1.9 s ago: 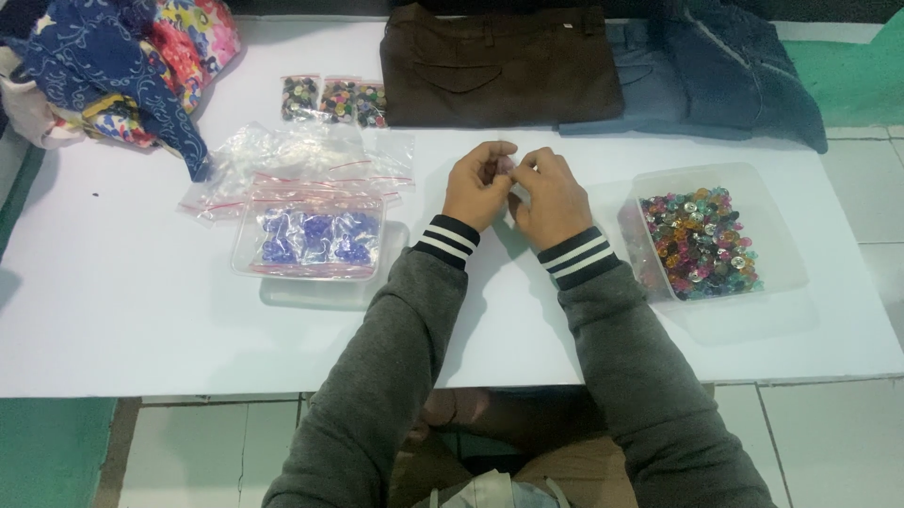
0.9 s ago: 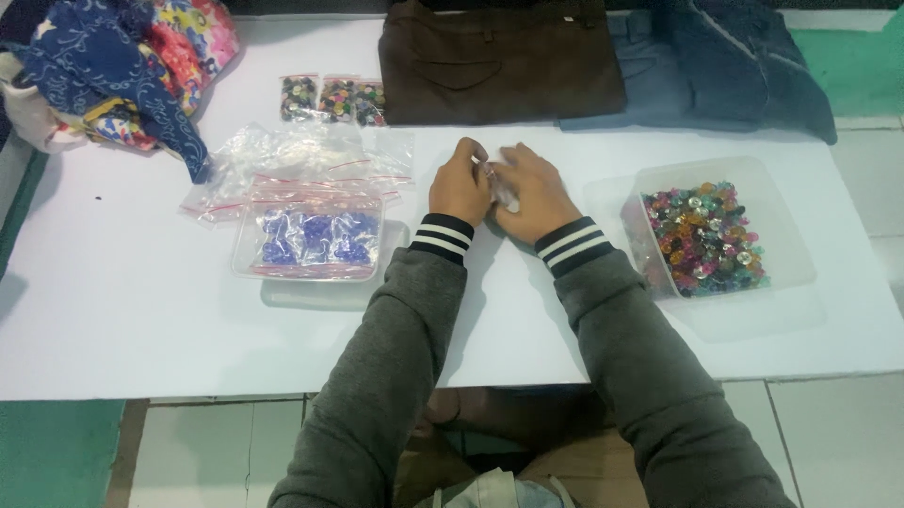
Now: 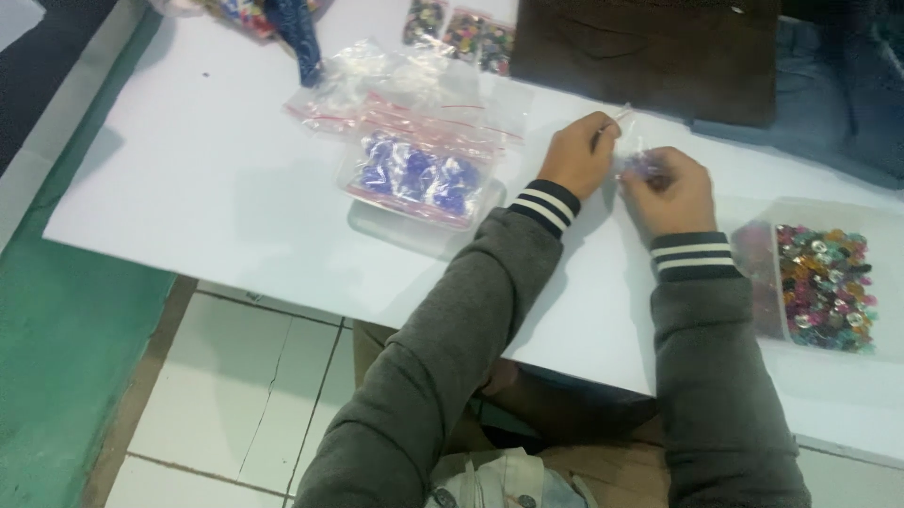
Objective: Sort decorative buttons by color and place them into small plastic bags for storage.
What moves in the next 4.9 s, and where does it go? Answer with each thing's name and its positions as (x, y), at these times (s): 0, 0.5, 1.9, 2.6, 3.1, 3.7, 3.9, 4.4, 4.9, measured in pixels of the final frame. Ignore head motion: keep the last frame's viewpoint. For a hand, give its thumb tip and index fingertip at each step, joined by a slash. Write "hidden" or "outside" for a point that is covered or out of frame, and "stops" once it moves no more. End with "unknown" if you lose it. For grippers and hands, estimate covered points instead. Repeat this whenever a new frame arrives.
small zip bag of blue buttons: (634, 152) (632, 160) (422, 174) stops
left hand: (611, 125)/(616, 128) (587, 179)/(588, 119) (480, 223)/(465, 170) (656, 318)/(672, 298) (732, 306)/(747, 280) (735, 296)/(753, 275) (730, 285)/(727, 269) (717, 258)/(730, 259) (710, 239)/(724, 239)
right hand: (624, 173)/(634, 159) (642, 166)/(663, 140) (485, 172)/(498, 135) (685, 339)/(667, 320) (795, 292)/(787, 281) (797, 291)/(796, 266) (779, 298)/(776, 271) (785, 293)/(786, 271) (763, 279)/(751, 268)

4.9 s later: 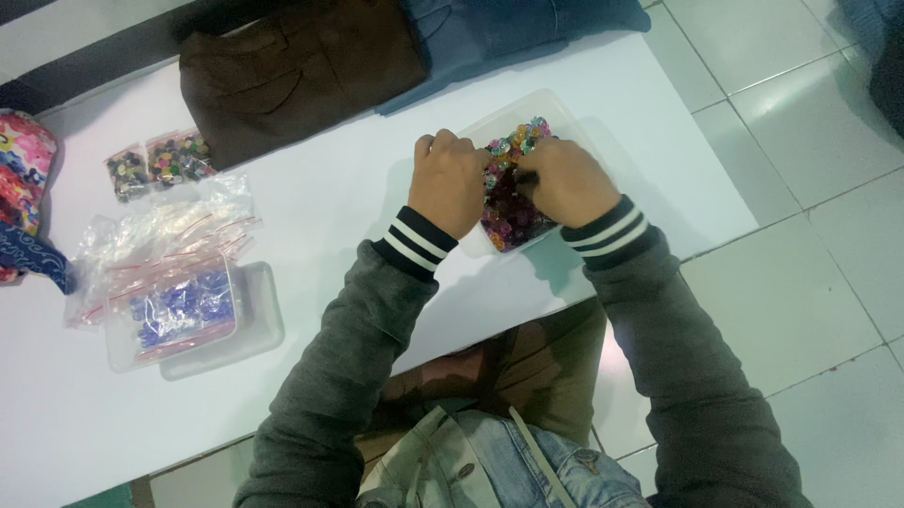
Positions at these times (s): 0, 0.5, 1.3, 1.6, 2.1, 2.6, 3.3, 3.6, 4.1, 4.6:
left hand: (470, 179)/(480, 172) (494, 189)/(503, 182) (511, 210)/(509, 203) (501, 190)/(501, 198) (486, 169)/(493, 177) (492, 177)/(495, 169) (502, 189)/(500, 197) (509, 187)/(505, 185) (479, 162)/(486, 160) (495, 149)/(495, 158)
right hand: (535, 181)/(525, 175) (541, 169)/(526, 154) (550, 156)/(533, 125) (550, 178)/(541, 157) (553, 193)/(546, 184) (531, 172)/(526, 162) (558, 173)/(549, 173) (548, 179)/(544, 187) (561, 153)/(550, 133) (566, 136)/(566, 91)

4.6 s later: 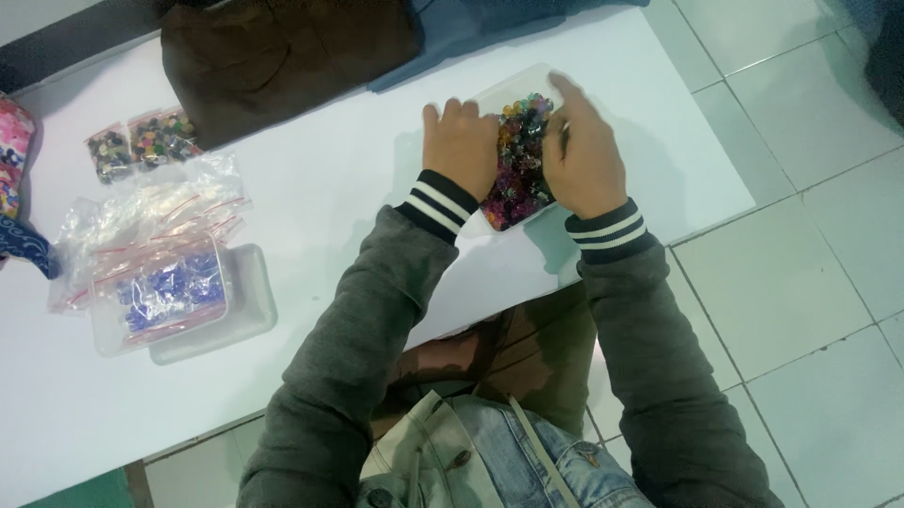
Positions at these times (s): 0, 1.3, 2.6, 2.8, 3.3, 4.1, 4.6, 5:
small blue button: hidden hidden hidden hidden (342, 195) (318, 196) (324, 185) (328, 183)
left hand: (481, 135)/(482, 144) (519, 130)/(515, 152) (485, 141)/(489, 133) (439, 158)/(441, 140) (312, 198)/(316, 186) (301, 207)/(304, 186) (317, 190)/(320, 179) (333, 178)/(341, 168)
right hand: (553, 121)/(553, 73) (577, 113)/(581, 75) (534, 134)/(522, 121) (500, 146)/(500, 131) (345, 198)/(334, 187) (333, 191)/(321, 176) (330, 194)/(314, 168) (346, 178)/(329, 168)

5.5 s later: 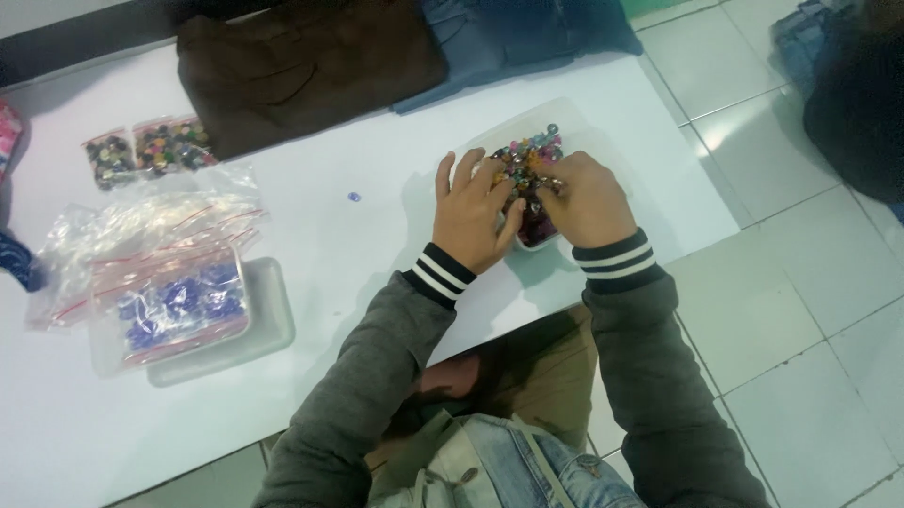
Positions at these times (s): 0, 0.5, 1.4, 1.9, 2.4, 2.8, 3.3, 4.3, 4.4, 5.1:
small blue button: hidden hidden (492, 178) (433, 188) (385, 196) (353, 201) stops
left hand: (522, 197)/(511, 187) (520, 207)/(514, 189) (484, 183)/(490, 166) (331, 209)/(332, 195) (334, 212)/(335, 193) (349, 235)/(334, 213) (501, 222)/(508, 213) (508, 195)/(513, 175) (511, 196)/(514, 175) (533, 176)/(533, 192)
right hand: (543, 187)/(538, 172) (533, 146)/(533, 148) (498, 187)/(486, 148) (388, 218)/(375, 199) (350, 207)/(343, 198) (380, 241)/(377, 212) (535, 274)/(554, 239) (543, 260)/(557, 172) (529, 262)/(546, 177) (537, 270)/(552, 208)

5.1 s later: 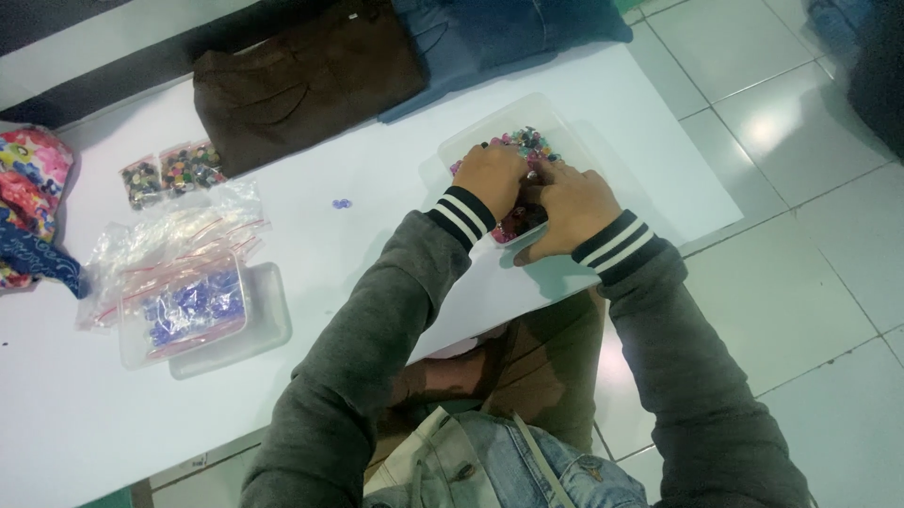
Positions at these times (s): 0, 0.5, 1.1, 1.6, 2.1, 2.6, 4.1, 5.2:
left hand: (510, 170)/(511, 186) (474, 184)/(479, 186) (486, 183)/(486, 183) (521, 193)/(520, 183) (473, 190)/(471, 180) (495, 200)/(486, 197) (462, 192)/(469, 191) (459, 180)/(464, 184)
right hand: (511, 262)/(530, 200) (512, 234)/(515, 192) (516, 222)/(525, 227) (545, 172)/(512, 153) (503, 192)/(488, 166) (552, 199)/(535, 199) (504, 212)/(515, 225) (512, 160)/(500, 144)

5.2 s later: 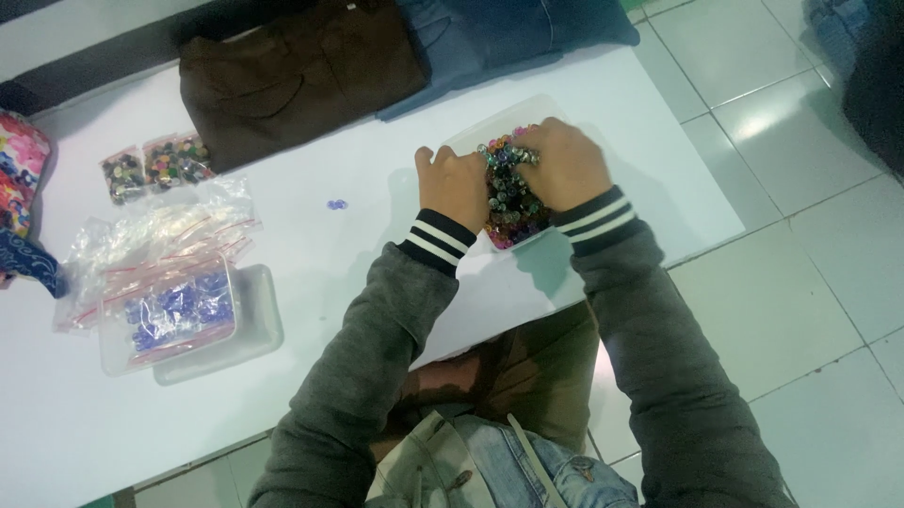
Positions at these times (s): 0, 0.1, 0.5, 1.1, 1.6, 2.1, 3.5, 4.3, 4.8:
small blue button: hidden hidden hidden (389, 214) (325, 223) (318, 225) (329, 211) stops
left hand: (467, 180)/(473, 184) (469, 176)/(477, 164) (489, 166)/(490, 156) (400, 210)/(401, 204) (333, 226)/(330, 217) (330, 223)/(329, 214) (427, 229)/(433, 221) (483, 155)/(494, 142) (509, 177)/(511, 166)
right hand: (523, 162)/(512, 144) (514, 161)/(495, 148) (519, 158)/(499, 145) (406, 213)/(398, 205) (344, 223)/(342, 215) (335, 218)/(334, 213) (486, 209)/(491, 203) (560, 181)/(563, 180) (554, 172)/(542, 165)

